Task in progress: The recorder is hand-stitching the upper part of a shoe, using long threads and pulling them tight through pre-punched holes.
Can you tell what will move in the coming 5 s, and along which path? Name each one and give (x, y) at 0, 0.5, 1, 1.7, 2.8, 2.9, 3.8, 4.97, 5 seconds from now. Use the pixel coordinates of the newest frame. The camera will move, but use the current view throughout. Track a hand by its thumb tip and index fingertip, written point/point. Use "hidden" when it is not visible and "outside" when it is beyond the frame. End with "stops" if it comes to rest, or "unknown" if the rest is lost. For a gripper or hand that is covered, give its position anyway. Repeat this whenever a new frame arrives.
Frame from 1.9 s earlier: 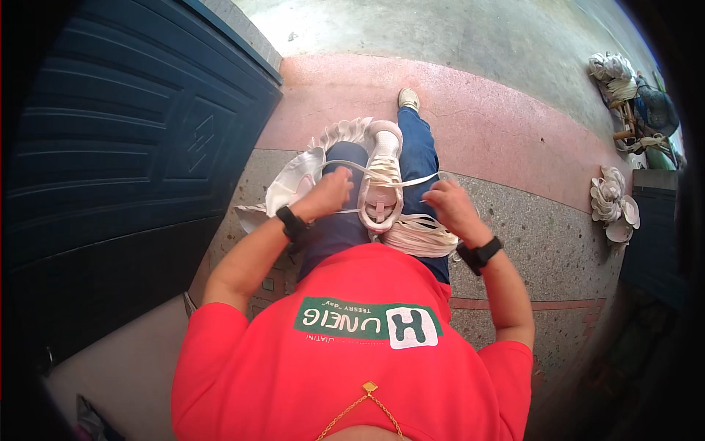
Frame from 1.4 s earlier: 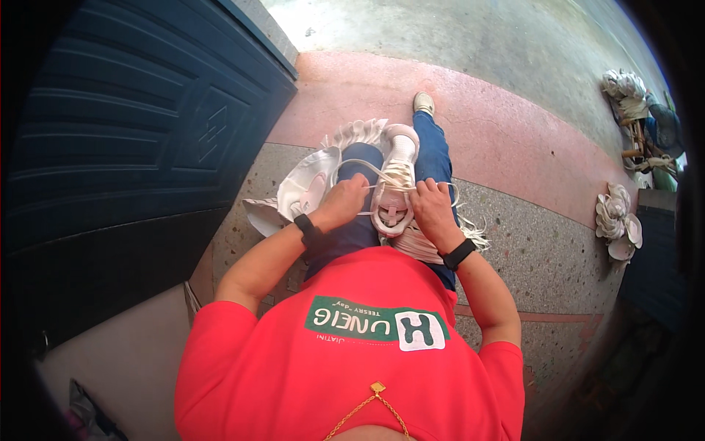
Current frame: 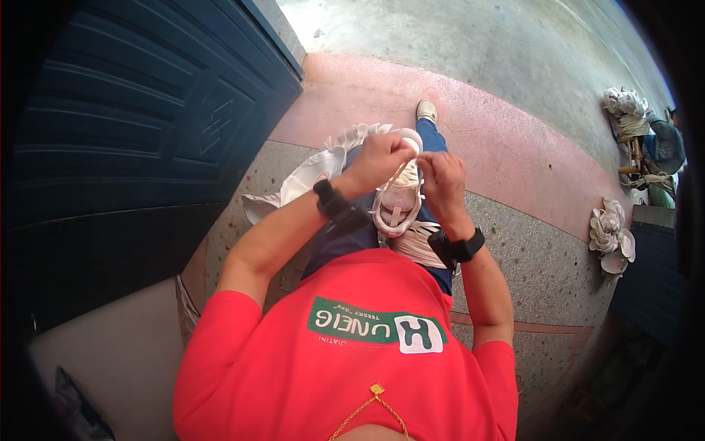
white and pink shoe upper: (307, 179) (312, 190) (309, 183) (353, 216) (395, 192) (391, 185) (401, 181) (408, 182) (408, 181)
flat white shoelace: hidden hidden (514, 213) hidden (440, 208) (438, 208) (448, 197) (442, 208) (443, 207)
left hand: (410, 155)/(409, 157) (292, 183)/(295, 187) (275, 168)/(266, 145) (311, 210)/(316, 216) (369, 229)/(378, 220) (375, 231)/(381, 224) (383, 228)/(391, 220) (391, 206)/(392, 204) (391, 206)/(391, 204)
right hand: (418, 165)/(421, 162) (431, 229)/(433, 228) (583, 185)/(586, 170) (385, 190)/(379, 187) (411, 216)/(403, 218) (423, 216)/(413, 217) (419, 213)/(421, 205) (499, 189)/(489, 190) (498, 190)/(488, 191)

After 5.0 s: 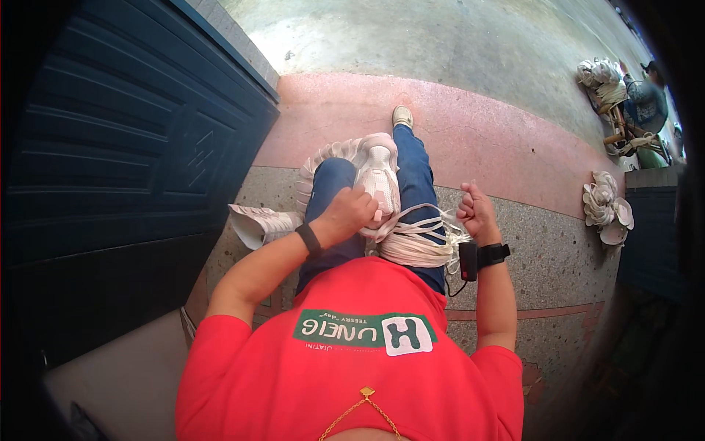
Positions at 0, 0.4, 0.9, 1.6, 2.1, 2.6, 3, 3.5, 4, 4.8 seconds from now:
flat white shoelace: (421, 207) (439, 200) (399, 221) (395, 224) (401, 222) (391, 226) (390, 226) (382, 173) (381, 165) (376, 172)
left hand: (368, 214)/(367, 212) (360, 226)/(361, 222) (373, 176)/(374, 169) (380, 174)/(375, 171) (381, 171)/(376, 168) (381, 170)/(375, 168) (375, 174)/(371, 160) (368, 168)/(376, 161) (128, 168)/(132, 164) (360, 179)/(358, 185)
right hand: (472, 182)/(463, 184) (501, 138)/(493, 131) (390, 174)/(389, 176) (396, 171)/(394, 173) (393, 171)/(394, 171) (390, 172)/(391, 171) (385, 169)/(381, 164) (392, 175)/(394, 164) (589, 209)/(583, 198) (396, 182)/(397, 186)

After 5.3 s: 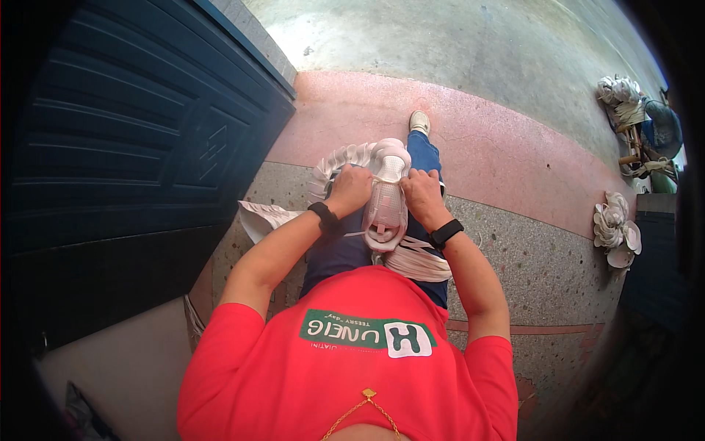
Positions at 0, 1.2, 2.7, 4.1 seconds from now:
white and pink shoe upper: (387, 198) (387, 200) (381, 197) (369, 211)
flat white shoelace: (388, 183) (410, 179) (412, 174) (401, 182)
left hand: (369, 180)/(368, 182) (388, 167)/(387, 165) (374, 179)/(378, 161) (402, 160)/(396, 152)
right hand: (407, 188)/(407, 190) (407, 196)/(403, 192) (383, 192)/(385, 193) (400, 148)/(394, 141)

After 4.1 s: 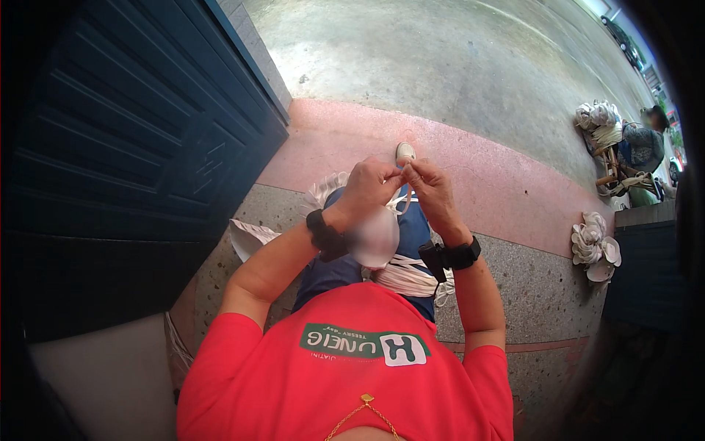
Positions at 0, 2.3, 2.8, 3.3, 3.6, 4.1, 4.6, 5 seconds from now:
flat white shoelace: (405, 200) hidden (473, 198) (396, 223) (390, 221) (391, 227) (410, 191) (428, 154)
left hand: (407, 180)/(401, 174) (390, 198)/(388, 198) (388, 204)/(390, 199) (390, 205)/(392, 203) (394, 200)/(390, 198) (401, 201)/(393, 198) (355, 213)/(352, 218) (381, 165)/(387, 173)

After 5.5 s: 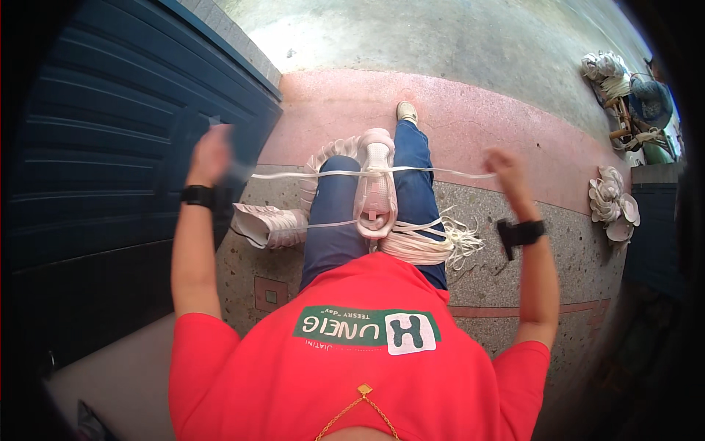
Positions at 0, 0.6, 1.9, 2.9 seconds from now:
left hand: (215, 131)/(226, 131) (350, 181)/(350, 183) (366, 177)/(363, 174) (389, 162)/(390, 152)
right hand: (499, 158)/(495, 153) (397, 180)/(399, 182) (394, 185)/(394, 180) unknown

